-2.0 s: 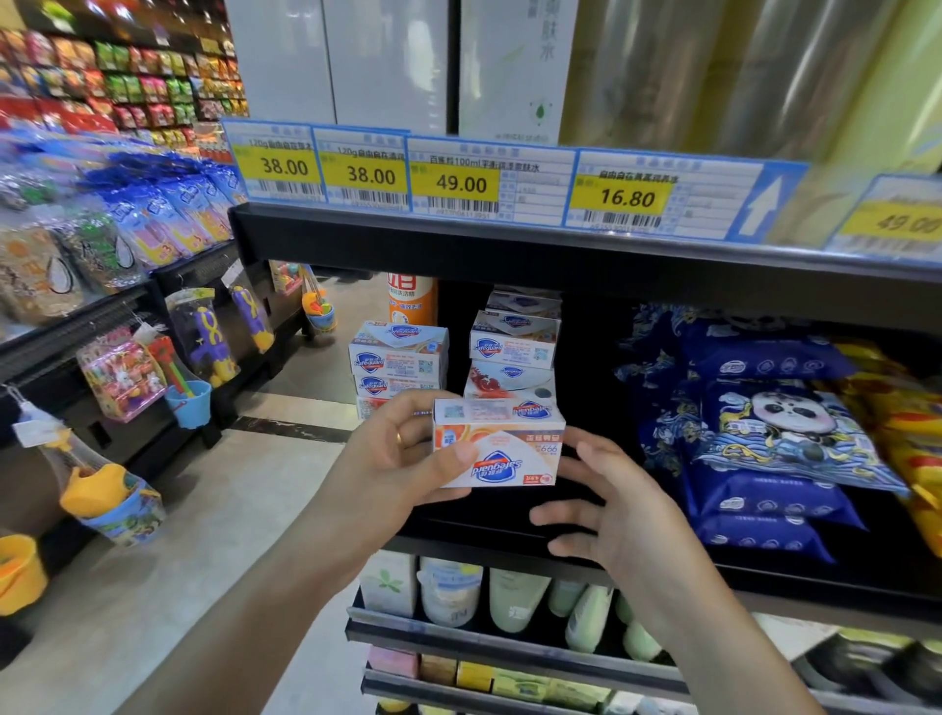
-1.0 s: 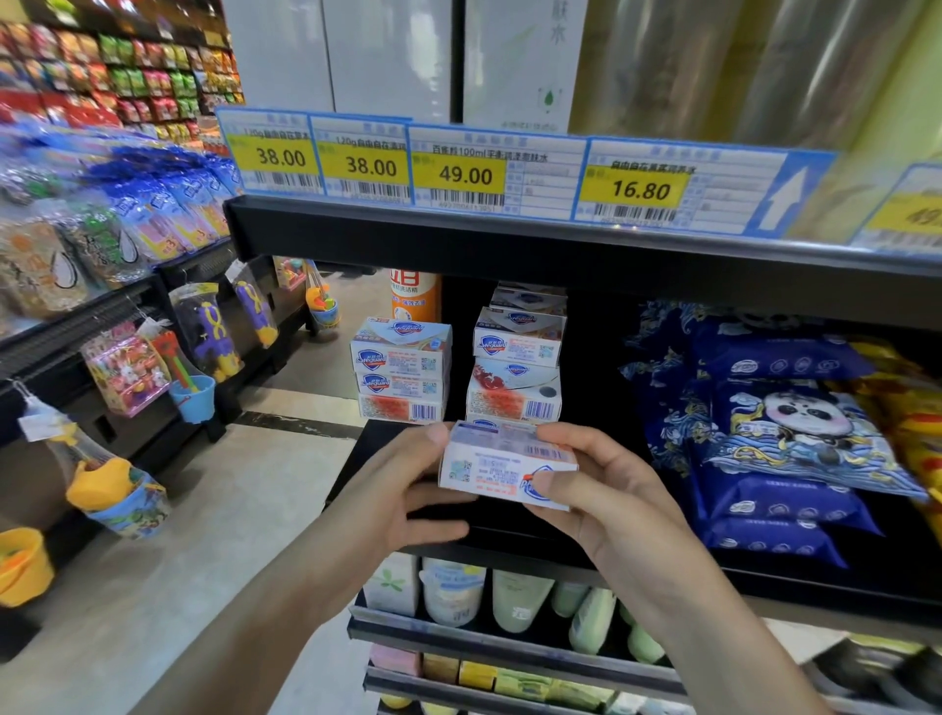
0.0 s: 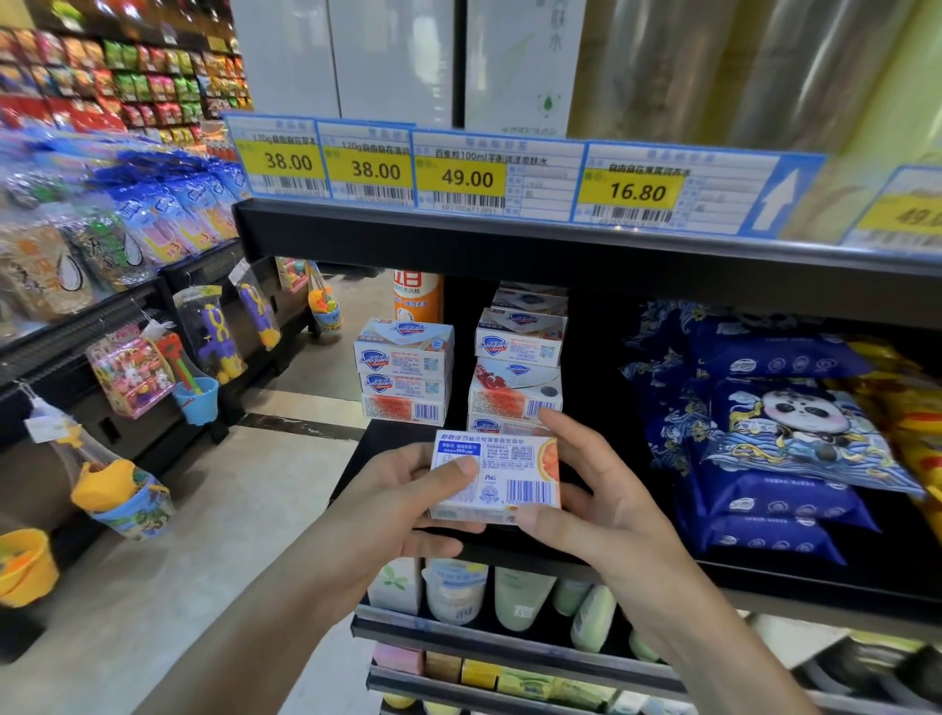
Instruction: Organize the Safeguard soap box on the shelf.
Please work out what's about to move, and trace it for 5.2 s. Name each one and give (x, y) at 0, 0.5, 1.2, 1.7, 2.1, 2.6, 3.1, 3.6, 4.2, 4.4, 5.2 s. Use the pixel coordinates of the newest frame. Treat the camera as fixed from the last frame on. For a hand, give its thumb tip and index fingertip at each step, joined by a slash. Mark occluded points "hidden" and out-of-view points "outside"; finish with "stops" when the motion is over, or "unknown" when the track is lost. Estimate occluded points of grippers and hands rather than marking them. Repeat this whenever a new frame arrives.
white and orange Safeguard soap box: (496, 476) (495, 476) (494, 477) (492, 480) (494, 482) (487, 476) (451, 471) (388, 321) (403, 319) stops
left hand: (473, 457)/(482, 450) (472, 476)/(465, 435) (481, 503)/(468, 438) (456, 432)/(471, 463) (449, 466)/(464, 466) (443, 480)/(452, 428) (438, 517)/(422, 426) (382, 348)/(352, 284) (393, 337)/(363, 284) (379, 346)/(351, 302) (457, 484)/(454, 459)
right hand: (513, 516)/(536, 414) (565, 441)/(523, 460) (538, 469)/(520, 460) (545, 491)/(531, 454) (542, 519)/(535, 451) (528, 483)/(537, 433) (510, 467)/(515, 436) (525, 513)/(524, 502) (525, 514)/(524, 502) (524, 503)/(526, 477) (521, 419)/(540, 369)

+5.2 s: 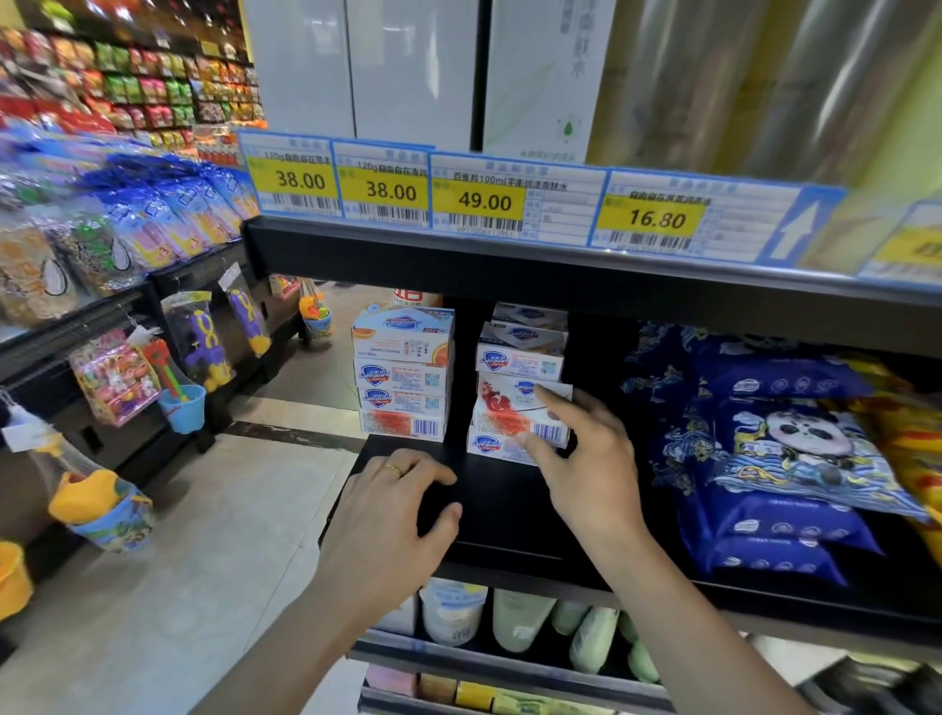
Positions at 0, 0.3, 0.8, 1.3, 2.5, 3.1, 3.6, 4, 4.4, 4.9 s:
white and red pomegranate Safeguard soap box: (521, 411) (515, 449) (517, 474) (528, 487) (514, 507) (510, 503) (515, 504) (508, 499) (514, 490) (496, 501)
left hand: (458, 503)/(454, 477) (445, 435)/(461, 446) (475, 460)/(482, 445) (489, 489)/(489, 438) (467, 460)/(488, 492) (475, 496)/(479, 476) (477, 512)/(478, 466) (477, 518)/(481, 468) (481, 509)/(465, 451) (453, 454)/(472, 478)
right hand: (523, 436)/(541, 386) (517, 489)/(535, 426) (535, 509)/(587, 418) (583, 442)/(524, 464) (535, 545)/(530, 474) (530, 515)/(546, 430) (566, 450)/(522, 473) (540, 471)/(515, 477) (548, 489)/(526, 472) (527, 534)/(526, 477)

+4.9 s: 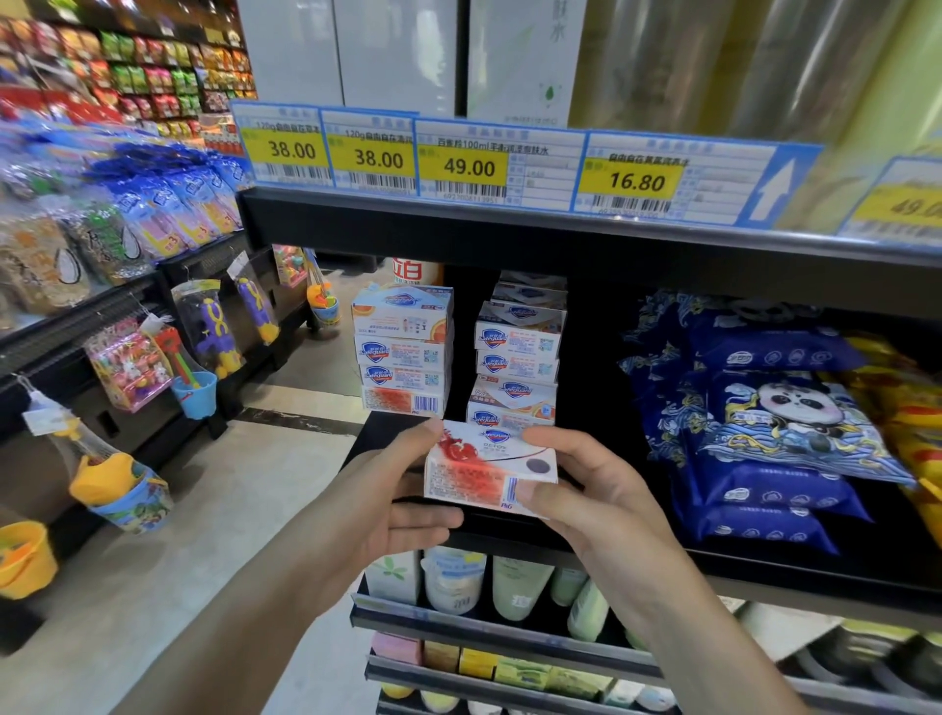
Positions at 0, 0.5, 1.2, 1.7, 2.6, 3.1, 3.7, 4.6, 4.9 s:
white and red pomegranate Safeguard soap box: (490, 467) (485, 468) (480, 354) (414, 284) stops
white and orange Safeguard soap box: (512, 402) (512, 402) (512, 402) (512, 402) (512, 402) (506, 416) (479, 454) (497, 468) (494, 467)
left hand: (447, 422)/(468, 448) (453, 459)/(462, 452) (426, 462)/(418, 429) (429, 482)/(417, 443) (429, 482)/(415, 444) (430, 480)/(416, 443) (446, 424)/(449, 422) (465, 464)/(463, 421) (466, 473)/(463, 419)
right hand: (520, 501)/(520, 446) (508, 521)/(519, 421) (502, 395)/(509, 341) (433, 283)/(451, 301) (507, 431)/(522, 387) (525, 447)/(531, 416) (497, 498)/(512, 440) (544, 421)/(507, 448) (533, 444)/(509, 449)

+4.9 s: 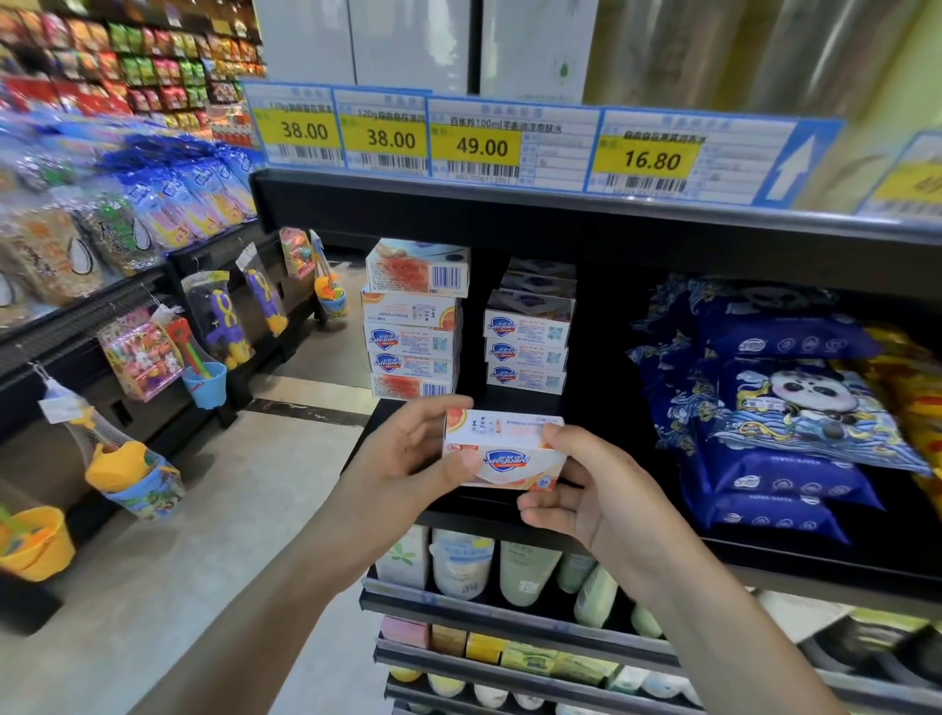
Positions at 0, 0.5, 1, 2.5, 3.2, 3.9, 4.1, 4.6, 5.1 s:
white and orange Safeguard soap box: (503, 450) (499, 452) (490, 451) (500, 442) (499, 442) (492, 454) (474, 450) (416, 417) (397, 403)
left hand: (475, 458)/(472, 405) (452, 415)/(458, 412) (462, 415)/(472, 438) (481, 460)/(473, 397) (447, 399)/(473, 450) (457, 441)/(472, 422) (440, 448)/(454, 412) (360, 455)/(365, 431) (410, 476)/(415, 445)
right hand: (542, 429)/(517, 434) (540, 456)/(522, 426) (525, 483)/(516, 430) (530, 412)/(508, 425) (538, 449)/(520, 431) (507, 494)/(516, 417) (494, 495)/(501, 423) (436, 447)/(446, 408) (434, 419)/(452, 394)

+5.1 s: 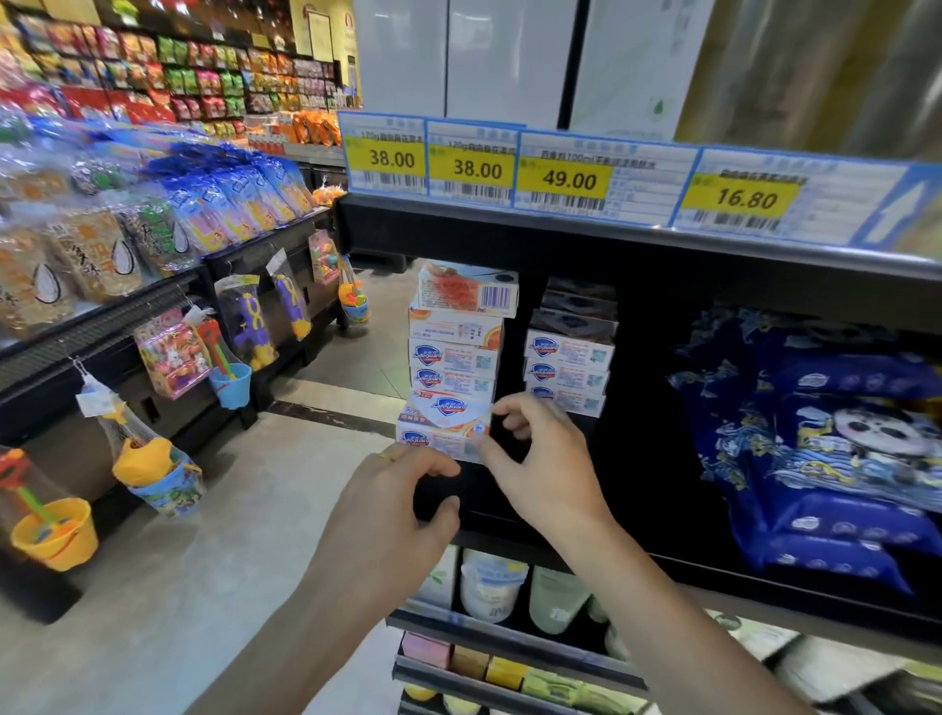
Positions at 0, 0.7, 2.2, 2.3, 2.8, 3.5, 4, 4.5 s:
white and orange Safeguard soap box: (570, 341) (568, 349) (562, 485) (565, 488) (565, 479) (566, 489) stops
left hand: (453, 496)/(459, 464) (491, 500)/(492, 475) (535, 485)/(522, 437) (537, 489)/(526, 439) (542, 499)/(528, 430) (533, 439)/(542, 460) (530, 473)/(539, 472) (529, 483)/(527, 439)
right hand: (476, 438)/(495, 414) (588, 357)/(585, 324) (634, 450)/(587, 459) (630, 445)/(577, 461) (597, 459)/(576, 463) (601, 501)/(585, 472) (599, 523)/(591, 458) (638, 455)/(592, 458)

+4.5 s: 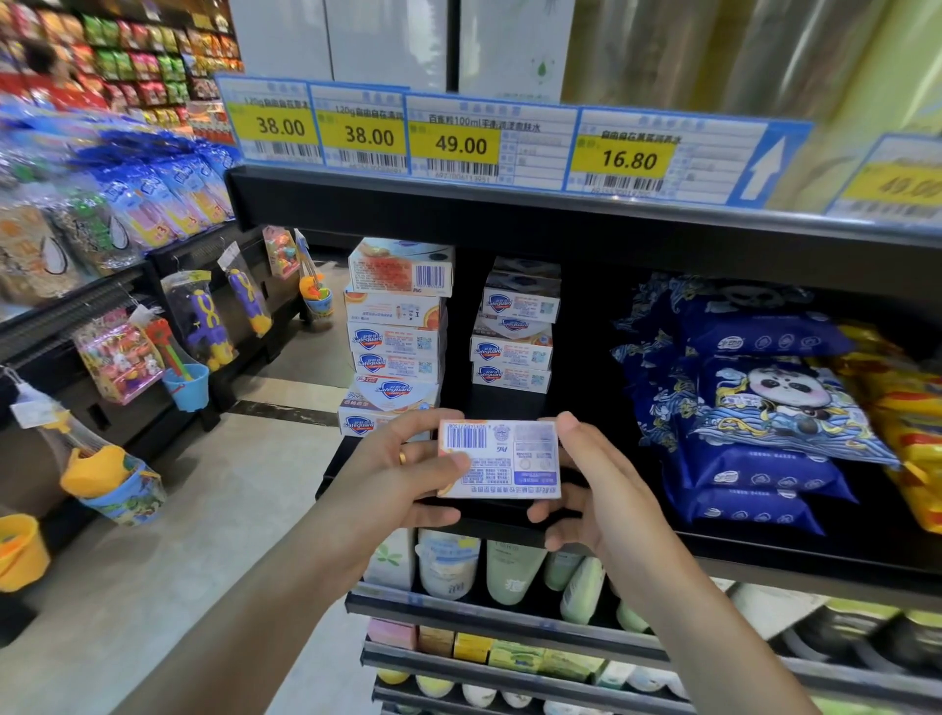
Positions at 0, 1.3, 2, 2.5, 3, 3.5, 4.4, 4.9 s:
white and orange Safeguard soap box: (499, 458) (504, 444) (486, 459) (441, 417) (396, 383) stops
white and orange Safeguard soap box: (511, 346) (511, 346) (511, 346) (511, 346) (511, 346) (509, 345) (515, 389) (500, 444)
left hand: (465, 457)/(465, 415) (453, 395)/(476, 447) (459, 444)/(463, 444) (371, 411)/(379, 409) (385, 489)/(387, 459) (444, 474)/(446, 451) (449, 444)/(450, 433) (464, 438)/(466, 424)
right hand: (562, 421)/(526, 429) (547, 449)/(526, 428) (520, 496)/(520, 416) (467, 453)/(463, 405) (415, 405)/(432, 368) (516, 372)/(528, 331) (528, 425)/(537, 370) (520, 484)/(552, 398)

